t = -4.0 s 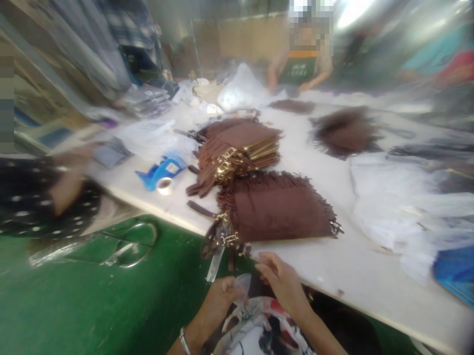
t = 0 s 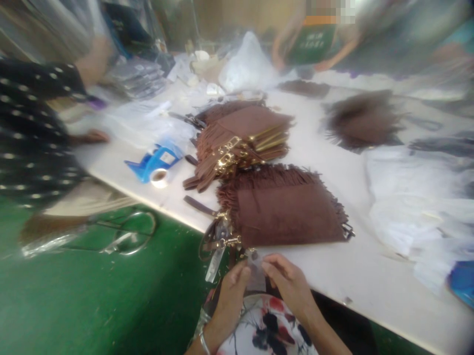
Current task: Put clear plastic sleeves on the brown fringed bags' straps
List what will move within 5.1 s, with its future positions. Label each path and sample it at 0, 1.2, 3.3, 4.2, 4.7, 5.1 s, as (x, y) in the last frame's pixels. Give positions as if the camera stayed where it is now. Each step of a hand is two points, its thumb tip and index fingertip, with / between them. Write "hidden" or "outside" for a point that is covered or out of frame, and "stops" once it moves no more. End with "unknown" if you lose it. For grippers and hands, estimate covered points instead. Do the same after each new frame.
clear plastic sleeve: (256, 275) (254, 268) hidden hidden (251, 281) (249, 284)
left hand: (251, 267)/(257, 259) (251, 252)/(257, 252) unknown
right hand: (265, 264)/(264, 269) (259, 255)/(256, 258) outside outside (411, 294)/(399, 288) (268, 265)/(261, 270)

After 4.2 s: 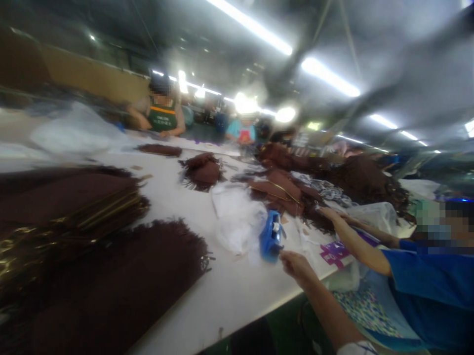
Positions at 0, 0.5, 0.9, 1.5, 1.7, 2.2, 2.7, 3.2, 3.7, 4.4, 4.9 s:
right hand: (279, 250)/(280, 258) (235, 288)/(235, 286) outside outside outside outside outside outside outside outside outside

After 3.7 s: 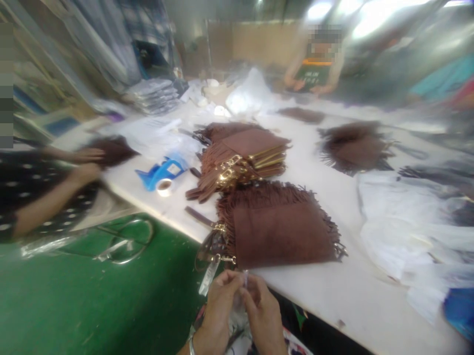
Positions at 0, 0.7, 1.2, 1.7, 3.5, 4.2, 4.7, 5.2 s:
clear plastic sleeve: (240, 304) (245, 306) (247, 309) (250, 310) hidden hidden (248, 275) (248, 275)
clear plastic sleeve: hidden hidden hidden hidden hidden (430, 294) (422, 350) (355, 344)
brown bag strap with gold clasp: (243, 290) (245, 293) (246, 296) (248, 297) hidden hidden (244, 271) (244, 271)
left hand: (245, 276)/(243, 281) (242, 275)/(242, 285) (248, 279)/(254, 283) (251, 283)/(255, 286) unknown
right hand: (243, 288)/(242, 278) (247, 287)/(245, 279) (249, 288)/(247, 279) (253, 292)/(254, 279) (422, 285)/(404, 275) (444, 301)/(426, 308) outside outside

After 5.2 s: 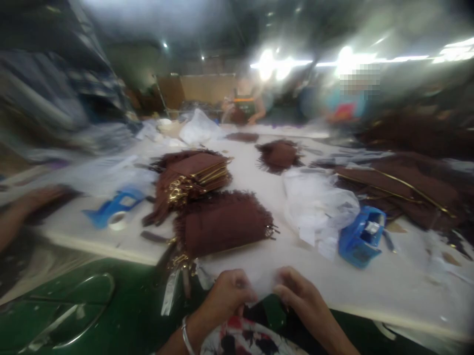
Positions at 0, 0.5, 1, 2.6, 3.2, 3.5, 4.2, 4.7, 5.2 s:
clear plastic sleeve: (261, 282) (200, 307) (186, 308) (154, 305) (149, 298) (149, 322) outside (140, 350) (144, 352)
brown bag strap with gold clasp: (187, 284) (187, 284) (187, 284) (180, 275) (177, 277) (182, 280) (186, 281) (181, 294) (182, 294)
left hand: (257, 297)/(250, 293) (186, 332)/(182, 333) (173, 334)/(169, 339) (150, 300)/(154, 314) (143, 295)/(145, 309) (146, 326)/(145, 337) (141, 337)/(145, 345) (143, 340)/(148, 341) (148, 338)/(147, 345)
right hand: (275, 285)/(280, 291) (206, 308)/(215, 314) (198, 286)/(202, 295) (163, 262)/(168, 267) (170, 260)/(166, 272) (175, 258)/(170, 275) (167, 281)/(173, 280) (173, 275)/(178, 273) (173, 276)/(178, 275)

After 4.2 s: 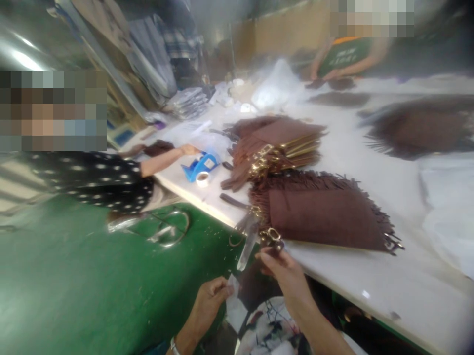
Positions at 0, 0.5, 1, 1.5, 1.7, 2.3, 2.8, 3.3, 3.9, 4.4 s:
clear plastic sleeve: (235, 305) (234, 297) (236, 299) (237, 302) (242, 310) (241, 311) (248, 285) (257, 265) (254, 248) (260, 247)
brown bag strap with gold clasp: (263, 253) (257, 262) (260, 264) (262, 264) (264, 264) (258, 264) (258, 252) (261, 244) stops
left hand: (234, 287)/(236, 294) (236, 291)/(238, 292) (239, 290)/(237, 294) (243, 288)/(244, 290) (250, 291)/(253, 288) (249, 280)/(252, 289) (254, 251)/(261, 258) (260, 239)/(263, 240) (257, 235)/(258, 249) (261, 235)/(266, 240)
right hand: (262, 254)/(262, 252) (267, 250)/(266, 248) (268, 252)/(267, 250) (265, 255)/(265, 254) (268, 255)/(267, 254) (256, 259)/(253, 257) (263, 243)/(260, 247) (269, 256)/(265, 243) (277, 243)/(268, 228) (273, 236)/(267, 232)

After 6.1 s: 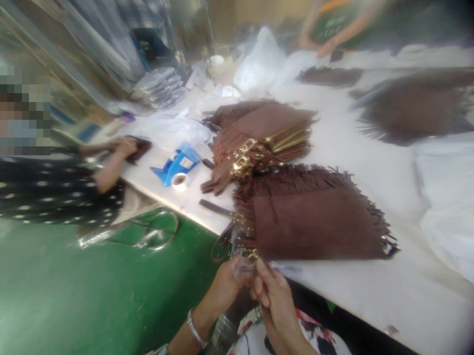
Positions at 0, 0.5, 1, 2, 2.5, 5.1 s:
clear plastic sleeve: (243, 270) (250, 266) (247, 273) (243, 301) (246, 301) hidden
brown bag strap with gold clasp: (249, 267) (253, 264) (253, 263) (250, 280) (248, 282) hidden
left hand: (256, 273)/(255, 269) (263, 268)/(264, 265) (262, 258)/(262, 259) (253, 250)/(254, 260) unknown
right hand: (262, 262)/(261, 287) (261, 264)/(262, 288) (260, 278)/(258, 269) (253, 284)/(252, 292) (256, 278)/(254, 282) outside

